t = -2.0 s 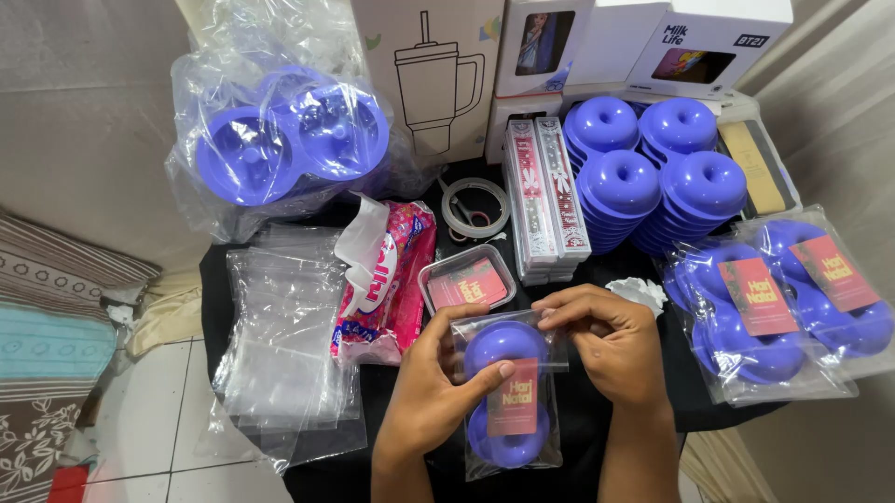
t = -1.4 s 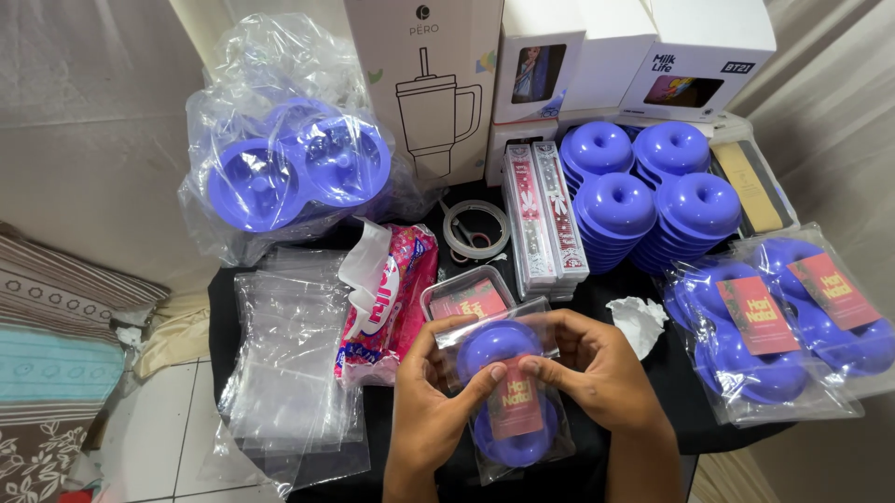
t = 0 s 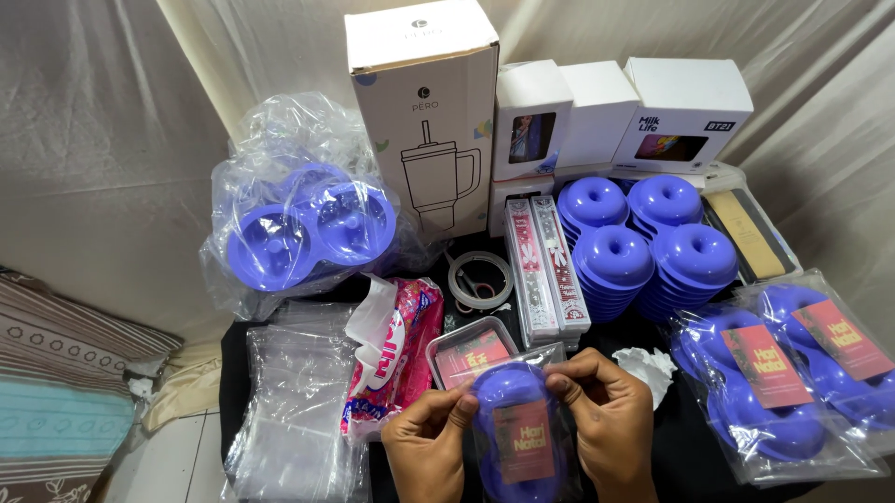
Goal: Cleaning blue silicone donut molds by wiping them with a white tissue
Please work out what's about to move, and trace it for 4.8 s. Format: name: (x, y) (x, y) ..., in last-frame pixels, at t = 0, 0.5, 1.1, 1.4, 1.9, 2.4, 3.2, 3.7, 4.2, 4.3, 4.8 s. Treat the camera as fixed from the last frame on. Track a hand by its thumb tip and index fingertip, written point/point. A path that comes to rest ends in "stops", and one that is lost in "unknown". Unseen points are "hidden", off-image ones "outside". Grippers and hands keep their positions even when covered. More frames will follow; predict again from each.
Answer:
bagged blue donut mold with red card: (519, 433) (520, 432) (518, 434) (519, 433) (507, 426) (509, 436) (492, 429) (531, 455) outside outside (842, 350)
left hand: (476, 397)/(472, 391) (473, 395)/(469, 391) (473, 396)/(468, 391) (463, 389)/(476, 380) (501, 411)/(483, 383) (468, 428)/(478, 394) (471, 441)/(511, 394) (513, 449)/(512, 388) (608, 492)/(608, 447) stops
right hand: (548, 375)/(548, 373) (549, 373)/(549, 372) (550, 374)/(549, 374) (553, 370)/(551, 365) (526, 408)/(528, 373) (538, 412)/(536, 368) (498, 481)/(516, 360) (572, 493)/(589, 378) outside outside outside/(890, 339)

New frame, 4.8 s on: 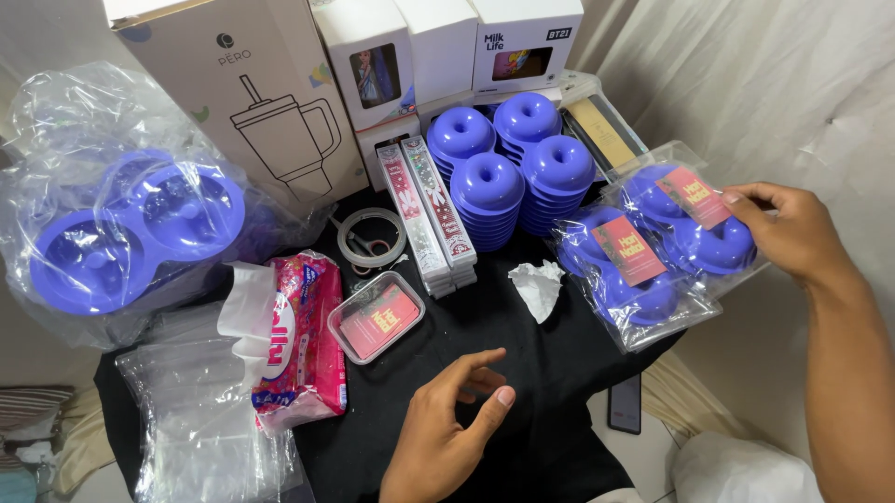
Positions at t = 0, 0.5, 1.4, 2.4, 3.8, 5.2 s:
blue silicone double donut mold: (474, 156) (474, 156) (473, 158) (426, 379) (442, 366) (441, 365)
crumpled white tissue: (536, 288) (536, 288) (536, 288) (536, 288) (482, 335) (497, 302)
left hand: (509, 391)/(509, 356) (504, 390)/(501, 354) (506, 393)/(496, 358) (463, 431)/(426, 337) (460, 393)/(430, 335) (457, 395)/(427, 336)
right hand: (729, 198)/(720, 199) (713, 206)/(713, 204) (492, 226)/(493, 180) (517, 374)/(484, 340) (479, 344)/(477, 329) (509, 316)/(503, 312)

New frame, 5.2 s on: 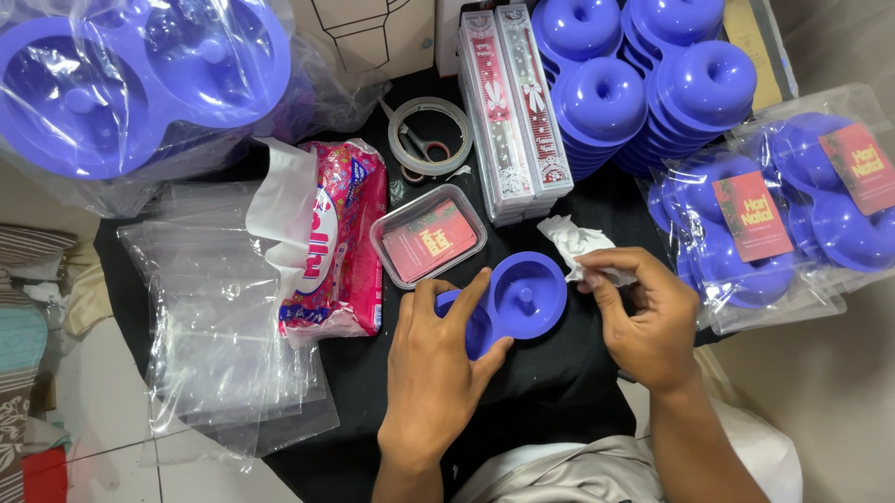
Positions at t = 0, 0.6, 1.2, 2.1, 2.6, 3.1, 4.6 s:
crumpled white tissue: (579, 249) (524, 247) (542, 250) (540, 289) (514, 302) (506, 295) (519, 286)
right hand: (590, 269)/(585, 262) (530, 302)/(521, 295) (588, 258)/(577, 252) (541, 302)/(549, 318) (533, 302)/(519, 271) (503, 306)/(504, 280) (514, 323)/(513, 305)

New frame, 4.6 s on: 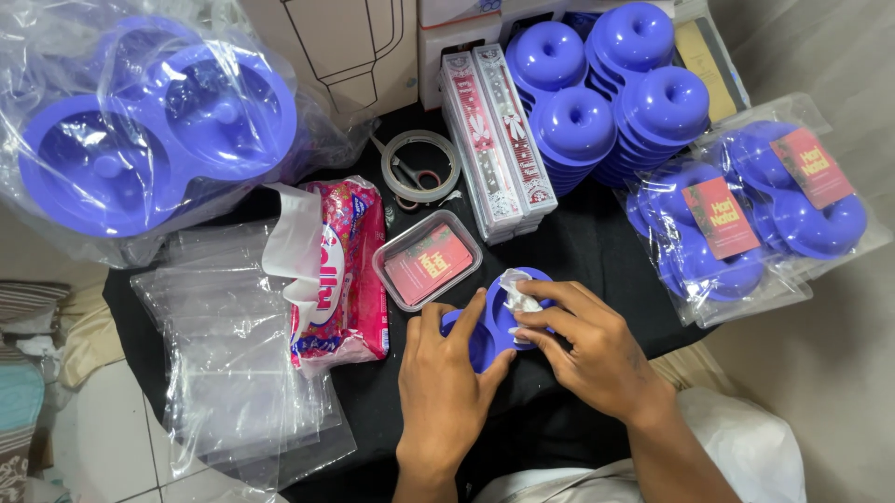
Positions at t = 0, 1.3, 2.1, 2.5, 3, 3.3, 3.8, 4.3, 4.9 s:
blue silicone double donut mold: (491, 321) (486, 319) (517, 328) stops
crumpled white tissue: (520, 298) (507, 294) (547, 282) (517, 289) (551, 339) (576, 313) (560, 307) (534, 319) (577, 273)
left hand: (509, 351)/(481, 291) (510, 350)/(481, 292) (524, 387)/(458, 307) (523, 384)/(459, 303) (521, 386)/(462, 301) (521, 387)/(464, 301) (522, 382)/(465, 298) stops
right hand: (519, 333)/(516, 316) (506, 289)/(512, 291) (560, 278)/(553, 266) (531, 298)/(510, 296) (584, 338)/(555, 344) (610, 308)/(588, 310) (579, 306)/(557, 289) (533, 320)/(544, 333) (592, 272)/(595, 274)

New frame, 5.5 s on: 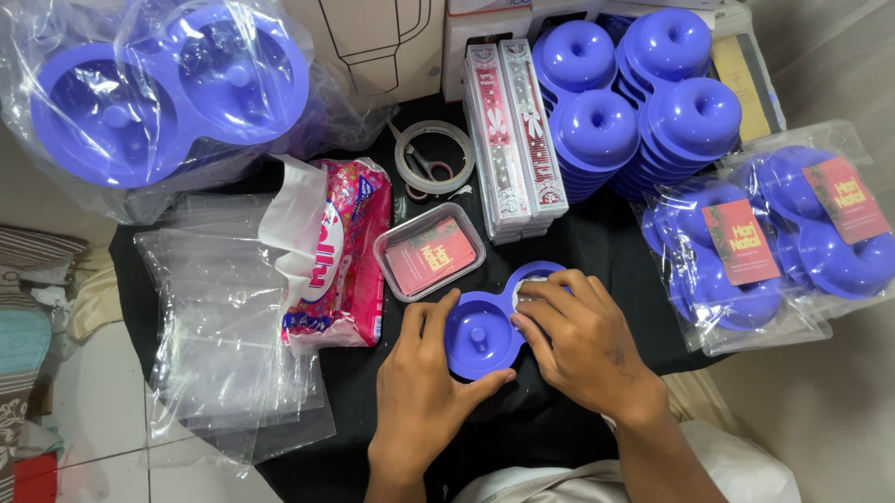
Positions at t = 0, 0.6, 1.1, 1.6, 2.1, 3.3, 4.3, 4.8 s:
blue silicone double donut mold: (509, 319) (515, 319) (516, 319) (520, 311) (524, 318) (519, 322) (535, 322) (526, 309)
crumpled white tissue: (526, 291) (532, 315) (479, 288) (455, 297) (461, 310) (493, 301) (500, 363) (545, 325)
left hand: (509, 376)/(454, 294) (510, 379)/(448, 287) (510, 389)/(456, 294) (481, 370)/(445, 293) (488, 375)/(457, 296) (501, 389)/(448, 294) (498, 378)/(472, 294) (513, 376)/(471, 290)
right hand: (516, 315)/(518, 310) (546, 338)/(537, 344) (496, 314)/(488, 290) (460, 347)/(445, 329) (477, 332)/(463, 279) (497, 307)/(496, 285) (527, 366)/(496, 371) (564, 318)/(543, 304)

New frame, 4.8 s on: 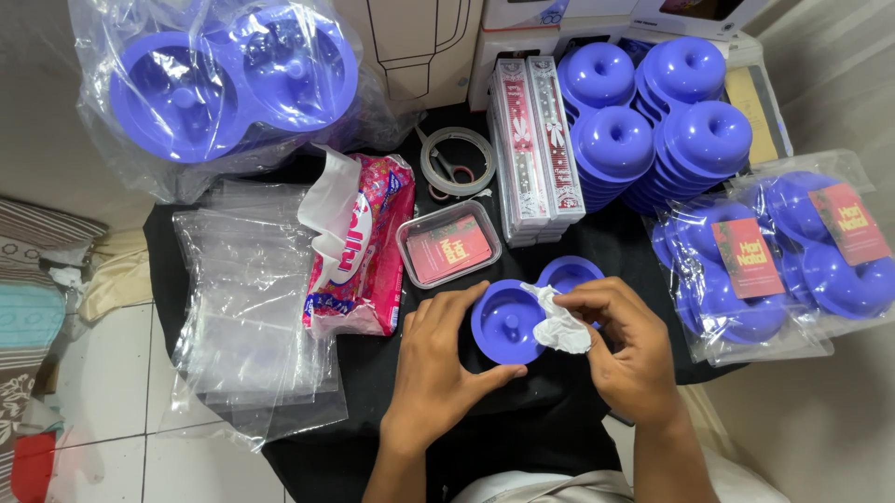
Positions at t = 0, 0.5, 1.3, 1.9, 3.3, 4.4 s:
crumpled white tissue: (558, 323) (520, 341) (507, 311) (503, 331) (523, 296) (510, 354)
left hand: (525, 371)/(489, 286) (504, 341)/(485, 283) (486, 329)/(483, 279) (485, 330)/(481, 280) (491, 339)/(488, 287) (497, 342)/(495, 291)
right hand: (577, 317)/(557, 302) (525, 351)/(520, 333) (532, 301)/(510, 297) (511, 340)/(516, 344) (550, 311)/(544, 303) (506, 328)/(494, 331)

